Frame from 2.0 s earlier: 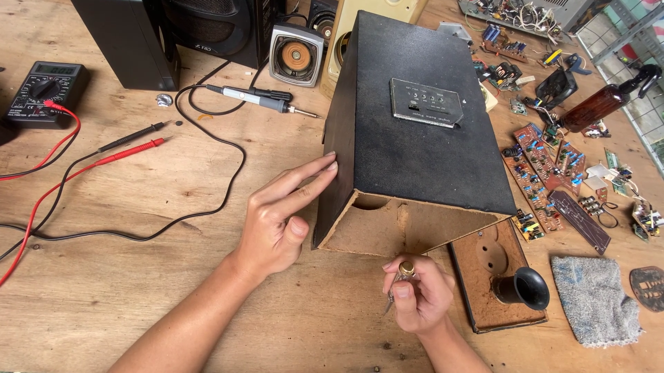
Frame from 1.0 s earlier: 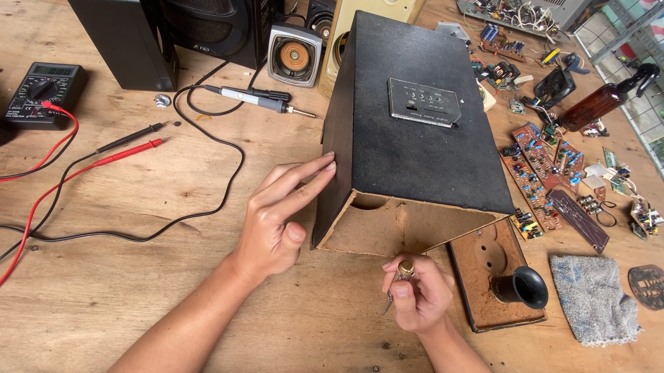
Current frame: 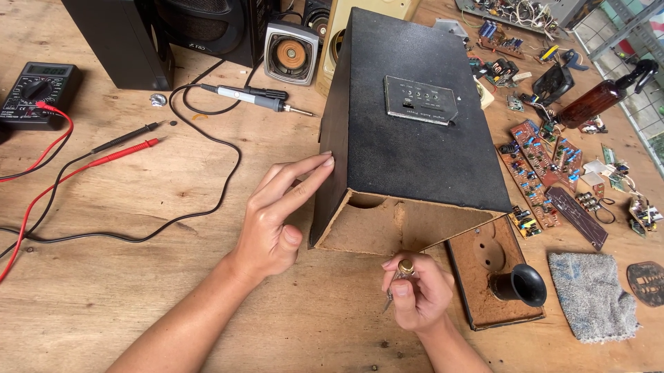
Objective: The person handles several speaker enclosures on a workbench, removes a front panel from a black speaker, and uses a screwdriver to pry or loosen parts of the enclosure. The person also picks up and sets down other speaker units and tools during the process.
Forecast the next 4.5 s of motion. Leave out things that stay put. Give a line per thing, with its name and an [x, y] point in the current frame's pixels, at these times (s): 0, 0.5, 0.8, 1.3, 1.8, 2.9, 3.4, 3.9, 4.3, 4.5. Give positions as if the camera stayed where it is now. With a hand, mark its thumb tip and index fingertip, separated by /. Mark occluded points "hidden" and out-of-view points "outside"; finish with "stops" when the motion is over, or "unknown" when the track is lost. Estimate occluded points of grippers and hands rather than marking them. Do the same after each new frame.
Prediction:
left hand: [294, 238]/[331, 167] [293, 235]/[332, 168] [293, 243]/[333, 167] [319, 273]/[325, 172] [349, 226]/[331, 166] [345, 217]/[334, 163] [345, 221]/[334, 165] stops

